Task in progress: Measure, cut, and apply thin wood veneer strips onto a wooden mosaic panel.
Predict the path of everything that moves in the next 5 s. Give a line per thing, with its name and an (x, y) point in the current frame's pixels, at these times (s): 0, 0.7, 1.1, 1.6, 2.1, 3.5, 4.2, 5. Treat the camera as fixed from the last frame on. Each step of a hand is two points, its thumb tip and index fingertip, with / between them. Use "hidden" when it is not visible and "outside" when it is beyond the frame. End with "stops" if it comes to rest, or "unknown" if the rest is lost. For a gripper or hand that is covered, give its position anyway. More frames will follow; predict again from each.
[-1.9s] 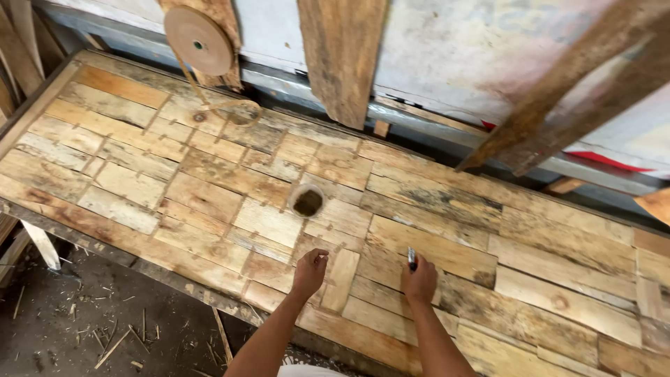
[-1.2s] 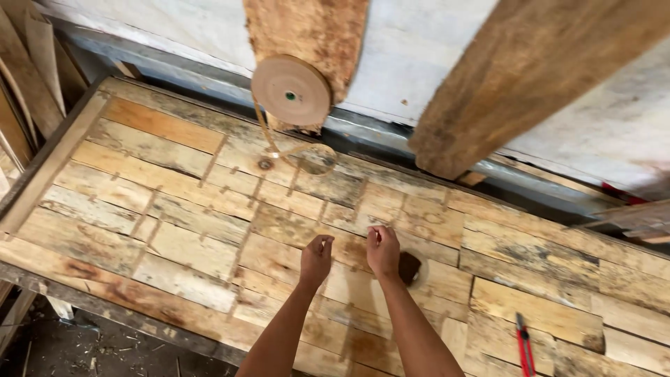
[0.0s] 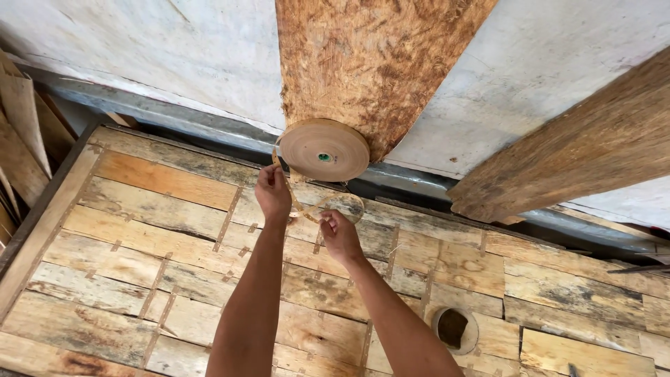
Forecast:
long curly strip of brown tape: (314, 209) (324, 227) (324, 248) (330, 251) (332, 249) (329, 257) stops
left hand: (279, 167)/(281, 168) (319, 234)/(329, 228) (326, 234)/(336, 238) (292, 196)/(278, 189) (286, 165)/(285, 166) (316, 186)/(315, 190) (308, 187)/(311, 189) (314, 189)/(317, 194)
right hand: (321, 224)/(319, 217) (335, 251)/(325, 260) (330, 291)/(331, 276) (352, 253)/(369, 229) (347, 243)/(353, 226) (323, 213)/(334, 191) (315, 206)/(325, 186) (317, 194)/(312, 197)

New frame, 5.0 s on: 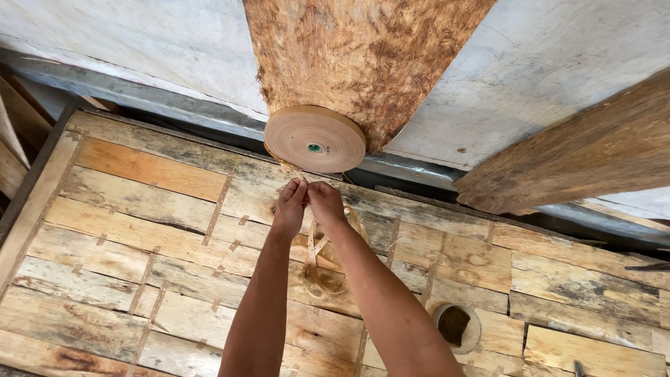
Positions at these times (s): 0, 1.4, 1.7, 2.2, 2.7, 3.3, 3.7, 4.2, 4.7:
long curly strip of brown tape: (322, 253) (327, 250) (342, 252) (369, 303) (414, 352) (442, 376) (437, 372) (436, 369) (424, 355)
left hand: (305, 182)/(308, 187) (308, 203)/(315, 201) (374, 274)/(371, 265) (383, 335)/(355, 327) (382, 358)/(380, 321) outside outside outside outside
right hand: (308, 187)/(303, 190) (334, 228)/(332, 226) (374, 262)/(374, 263) (453, 315)/(452, 315) (491, 362)/(492, 355) outside outside outside outside

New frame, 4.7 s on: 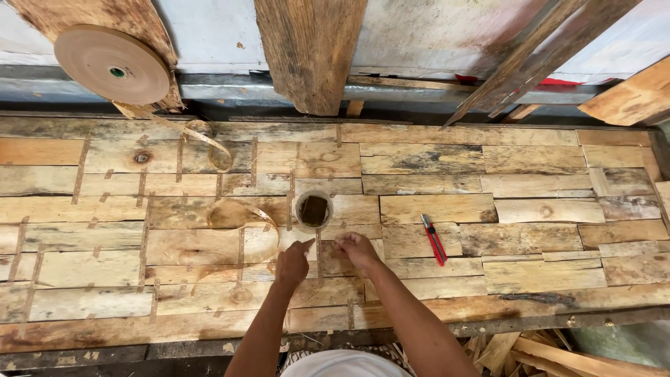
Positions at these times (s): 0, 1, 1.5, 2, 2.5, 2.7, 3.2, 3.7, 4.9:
long curly strip of brown tape: (256, 230) (260, 229) (259, 233) (273, 235) (269, 236) (270, 234) (271, 239) stops
plastic cup with dark sponge: (313, 209) (310, 212) (324, 204) (420, 169) (433, 172) stops
left hand: (304, 253)/(313, 243) (306, 244)/(307, 244) (321, 232)/(322, 232) (380, 208)/(379, 209) (378, 205)/(374, 197) stops
right hand: (340, 239)/(336, 240) (326, 214)/(334, 209) (341, 209)/(343, 199) (433, 176)/(429, 177) (449, 186)/(452, 188) (421, 194)/(418, 192) (389, 207)/(386, 198) stops

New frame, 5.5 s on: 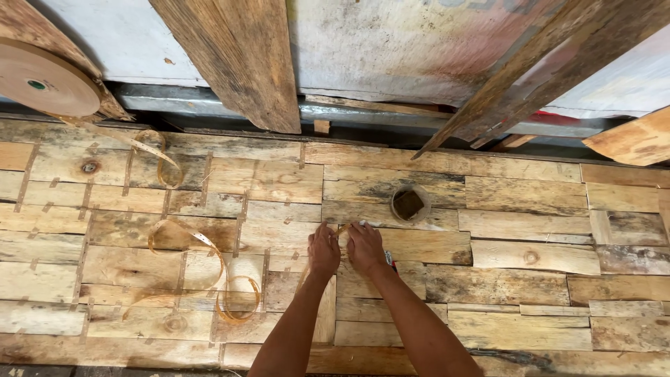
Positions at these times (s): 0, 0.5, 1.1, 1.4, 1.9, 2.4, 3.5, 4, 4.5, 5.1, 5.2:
short piece of brown tape: hidden hidden (397, 228) (413, 221) (429, 189) (422, 194) (392, 218) (377, 232) (378, 231) (366, 227) (360, 224)
left hand: (333, 236)/(333, 233) (345, 229)/(343, 226) (387, 235)/(383, 243) (391, 231)/(391, 237) (405, 206)/(397, 216) (407, 204)/(396, 216) (373, 235)/(364, 250) (354, 252)/(343, 268) (353, 254)/(343, 270) (343, 258)/(343, 267) (341, 258)/(341, 267)
right hand: (350, 239)/(350, 228) (353, 233)/(354, 226) (395, 224)/(391, 231) (412, 219)/(404, 225) (427, 198)/(433, 201) (409, 201)/(433, 201) (405, 201)/(432, 200) (419, 195)/(432, 202) (403, 211)/(406, 211) (390, 190)/(391, 190) (378, 182)/(379, 183)

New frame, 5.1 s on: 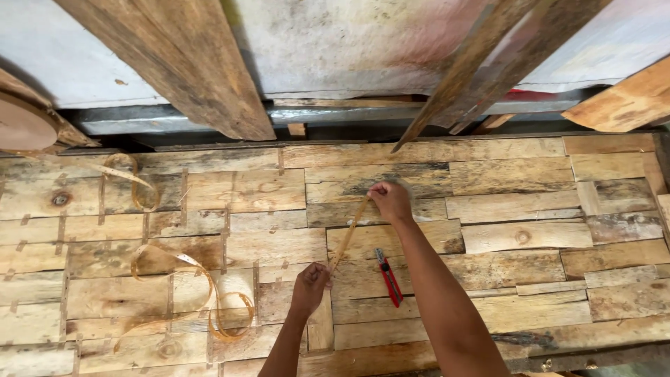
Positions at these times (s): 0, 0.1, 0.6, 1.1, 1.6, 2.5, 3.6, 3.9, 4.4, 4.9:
short piece of brown tape: (350, 232) (343, 230) (314, 216) (306, 203) stops
left hand: (329, 267)/(330, 276) (327, 268)/(329, 276) (317, 252)/(318, 265) (307, 233)/(309, 243) (307, 233)/(308, 243) (293, 198)/(287, 177) stops
right hand: (369, 192)/(371, 192) (356, 186)/(358, 186) (309, 173)/(312, 175) (303, 163)/(306, 163) (303, 163)/(306, 164) (311, 166)/(314, 160) (299, 158)/(314, 165) (297, 159)/(315, 164) (305, 154)/(317, 163) (298, 159)/(315, 163)

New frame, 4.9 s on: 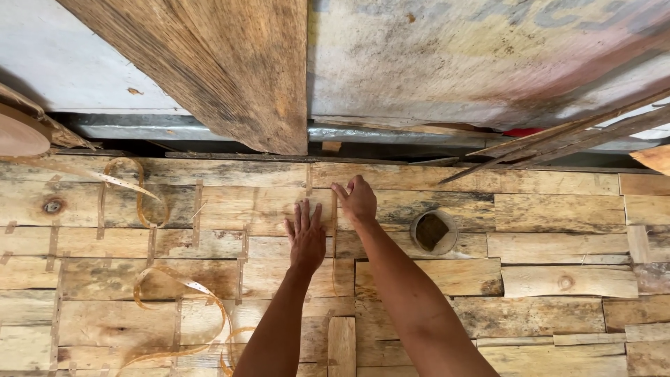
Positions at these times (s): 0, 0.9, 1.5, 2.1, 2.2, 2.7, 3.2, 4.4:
left hand: (322, 227)/(318, 204) (323, 224)/(318, 202) (323, 226)/(318, 204) (324, 229)/(319, 205) (324, 229)/(319, 205) (325, 229)/(319, 206) (325, 229)/(319, 205) (318, 233)/(331, 210)
right hand: (331, 186)/(350, 191) (341, 190)/(351, 196) (332, 201)/(352, 207) (332, 212)/(353, 208) (331, 214)/(353, 208) (335, 215)/(355, 209) (333, 221)/(353, 208) (341, 217)/(350, 211)

